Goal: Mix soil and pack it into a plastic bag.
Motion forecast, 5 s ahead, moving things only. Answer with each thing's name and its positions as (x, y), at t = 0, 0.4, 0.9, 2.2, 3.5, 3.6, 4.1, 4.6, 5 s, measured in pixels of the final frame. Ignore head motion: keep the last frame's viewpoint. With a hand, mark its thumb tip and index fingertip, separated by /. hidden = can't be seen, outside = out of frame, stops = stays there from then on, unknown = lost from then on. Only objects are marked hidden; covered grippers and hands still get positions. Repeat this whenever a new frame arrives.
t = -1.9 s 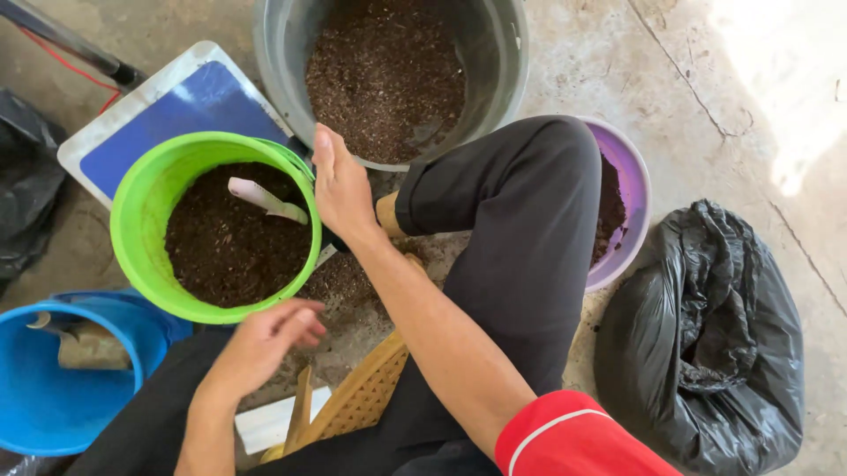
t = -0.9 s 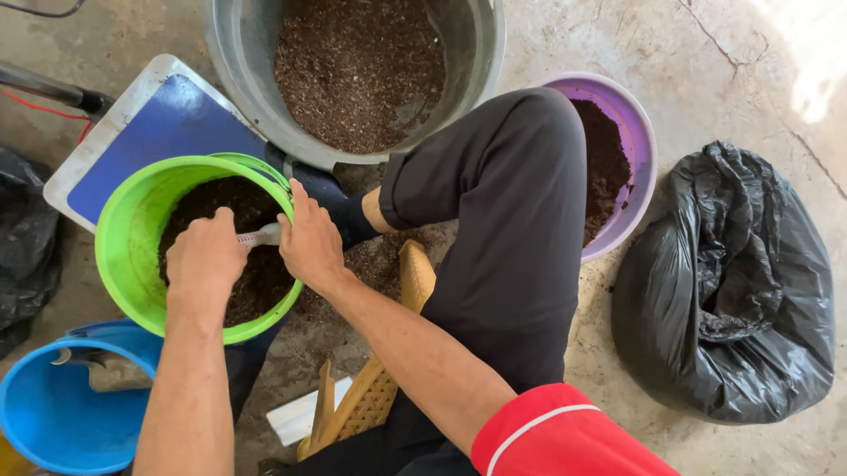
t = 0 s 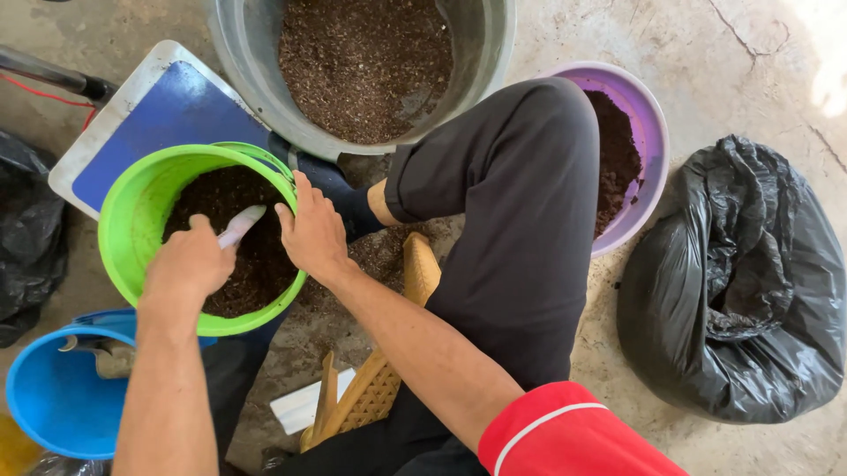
lilac plastic scoop: (233, 233) (192, 295) hidden (195, 238) (248, 226) (240, 228) (195, 239) (221, 195) (230, 243)
green bucket of soil: (203, 239) (208, 238) (210, 243) (218, 240) (245, 221) (244, 225) (246, 224) (250, 226) (244, 217)
left hand: (225, 245)/(202, 238) (188, 304)/(168, 313) (239, 287)/(223, 297) (198, 244)/(188, 266) (262, 242)/(263, 234) (267, 232)/(269, 230) (205, 260)/(201, 257) (213, 199)/(208, 206) (228, 262)/(217, 265)
right hand: (280, 207)/(297, 171) (240, 177)/(237, 144) (246, 173)/(247, 159) (256, 175)/(257, 161) (273, 157)/(274, 148) stops

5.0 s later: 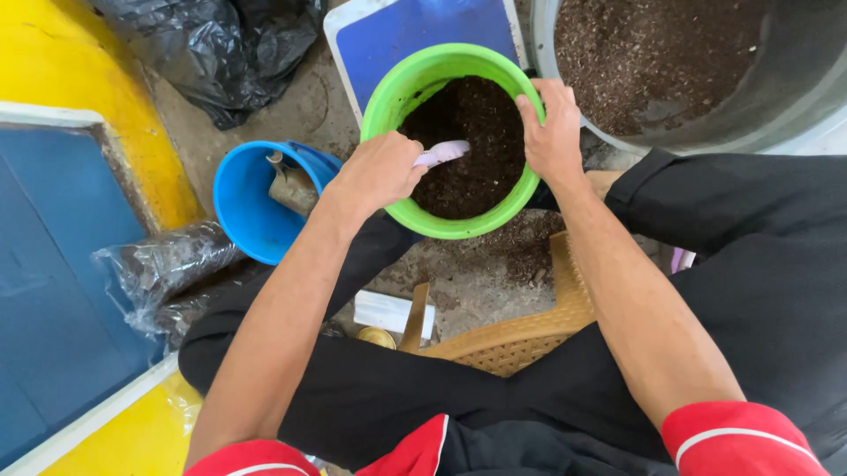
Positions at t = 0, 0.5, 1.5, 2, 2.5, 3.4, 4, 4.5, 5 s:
lilac plastic scoop: (434, 156) (445, 180) (455, 98) (455, 150) (479, 160) (432, 178) (416, 142) (424, 168) (444, 179)
left hand: (421, 171)/(410, 168) (421, 194)/(421, 192) (447, 102)/(437, 102) (434, 160)/(428, 158) (461, 170)/(462, 167) (418, 203)/(417, 198) (421, 154)/(426, 159) (423, 173)/(417, 184) (443, 201)/(431, 201)

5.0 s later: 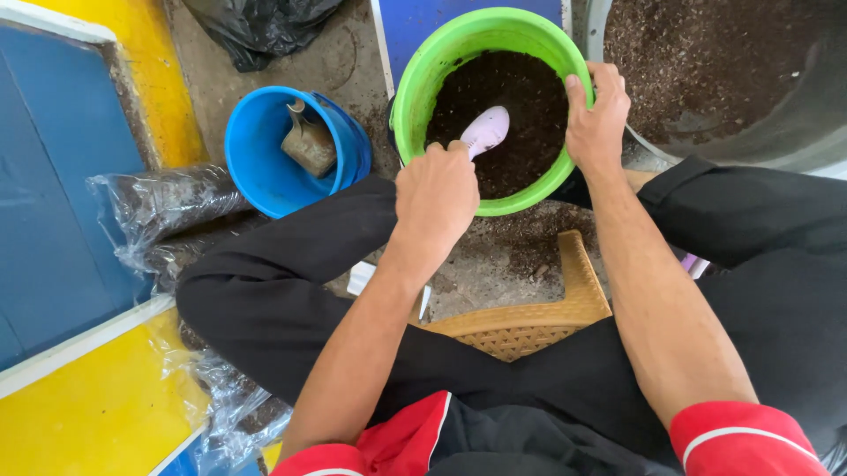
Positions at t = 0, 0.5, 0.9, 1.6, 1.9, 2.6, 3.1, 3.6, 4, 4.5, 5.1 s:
lilac plastic scoop: (475, 140) (474, 102) (473, 81) (493, 114) (494, 119) (496, 134) (517, 118) (383, 198) (261, 233) (189, 212) (209, 176)
green bucket of soil: (492, 111) (500, 114) (497, 115) (499, 115) (497, 118) (498, 117) (483, 112) (493, 108) (507, 101) (511, 87) (507, 74)
left hand: (470, 163)/(457, 162) (483, 154)/(484, 156) (464, 115)/(464, 111) (490, 129)/(495, 129) (483, 129)/(485, 130) (468, 155)/(466, 155) (440, 198)/(445, 160) (418, 224)/(434, 180) (421, 227)/(433, 180) (413, 210)/(419, 156) (419, 174)/(415, 124)
right hand: (573, 78)/(580, 72) (573, 76)/(581, 69) (578, 77)/(585, 70) (578, 77)/(585, 70) (578, 77)/(584, 69) (589, 78)/(595, 72) (583, 70)/(590, 61) (584, 65)/(591, 53) (595, 62)/(614, 44) (596, 64)/(634, 41) (576, 84)/(637, 28)

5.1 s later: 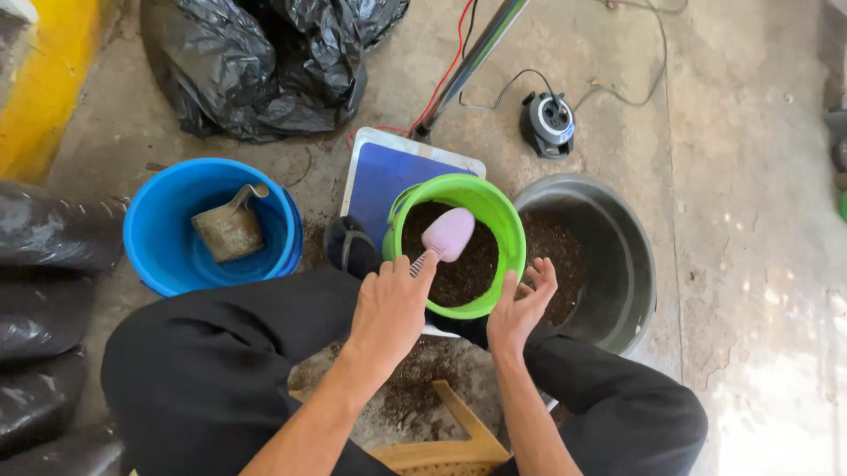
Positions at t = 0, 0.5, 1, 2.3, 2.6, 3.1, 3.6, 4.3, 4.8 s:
lilac plastic scoop: (441, 243) (441, 252) (442, 256) (3, 381) outside stops
dirty plastic dipper mug: (229, 229) (229, 229) (254, 235) (467, 124) (458, 109) (441, 96) (457, 131) (462, 150) (413, 118)
left hand: (412, 289)/(427, 254) (454, 297)/(450, 278) (483, 297)/(471, 268) (156, 383)/(113, 395) (212, 375)/(180, 413) (232, 372)/(197, 414) (252, 398)/(249, 401) (122, 312)/(45, 294) (62, 331)/outside
right hand: (510, 272)/(544, 258) (273, 224)/(252, 190) (282, 220)/(283, 215) (468, 201)/(471, 190) (437, 150)/(434, 154) (414, 114)/(418, 111) (424, 164)/(464, 156) (412, 221)/(446, 182) unknown

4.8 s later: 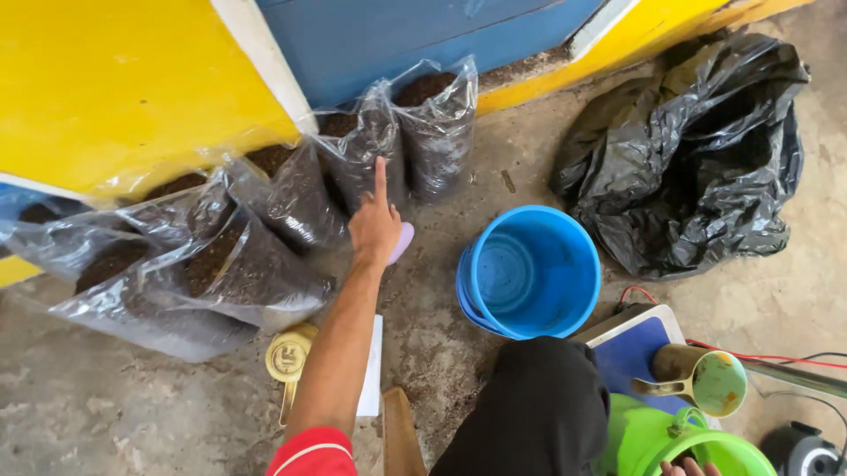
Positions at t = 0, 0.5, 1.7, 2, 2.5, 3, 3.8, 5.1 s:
clear empty plastic bag: (371, 365) (371, 365) (371, 365) (371, 365) (371, 365) (433, 287) (750, 302) outside
left hand: (395, 204)/(372, 160) (352, 241)/(317, 198) (181, 259)/(131, 261) (346, 310)/(338, 300) (373, 325)/(324, 314) (355, 315)/(346, 322) (459, 235)/(451, 236) (720, 415)/(718, 406)

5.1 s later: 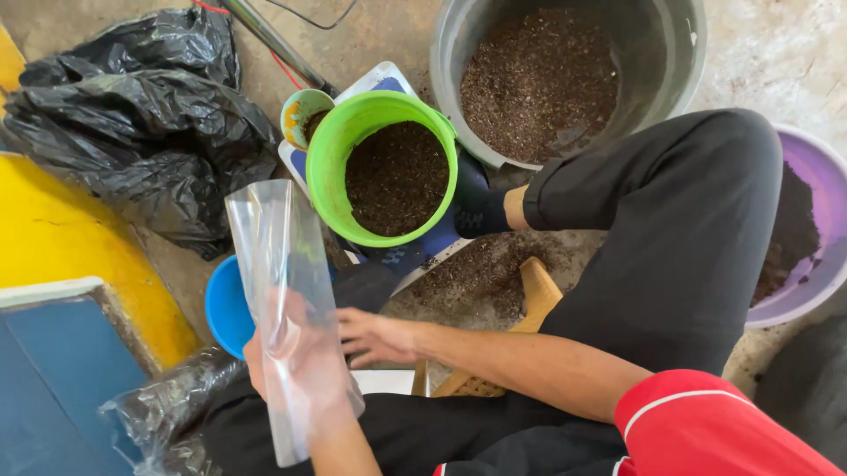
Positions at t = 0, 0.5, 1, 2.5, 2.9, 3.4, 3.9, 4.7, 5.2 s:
clear empty plastic bag: (291, 317) (267, 307) (370, 305) (258, 328) (180, 325) (287, 361) (318, 356) (324, 373) (274, 402)
left hand: (274, 327)/(280, 298) (187, 388)/(216, 375) (249, 407)/(283, 387) (267, 351)/(268, 387) (324, 361)/(309, 346) (264, 370)/(268, 391) (278, 390)/(278, 398) (301, 384)/(308, 382) (274, 352)/(279, 357)
right hand: (337, 318)/(328, 309) (376, 246)/(374, 248) (419, 192)/(431, 219) (420, 218)/(430, 186) (303, 381)/(325, 348) (315, 344)/(346, 357) (357, 317)/(378, 319) (354, 312)/(362, 306) (350, 322)/(353, 321)

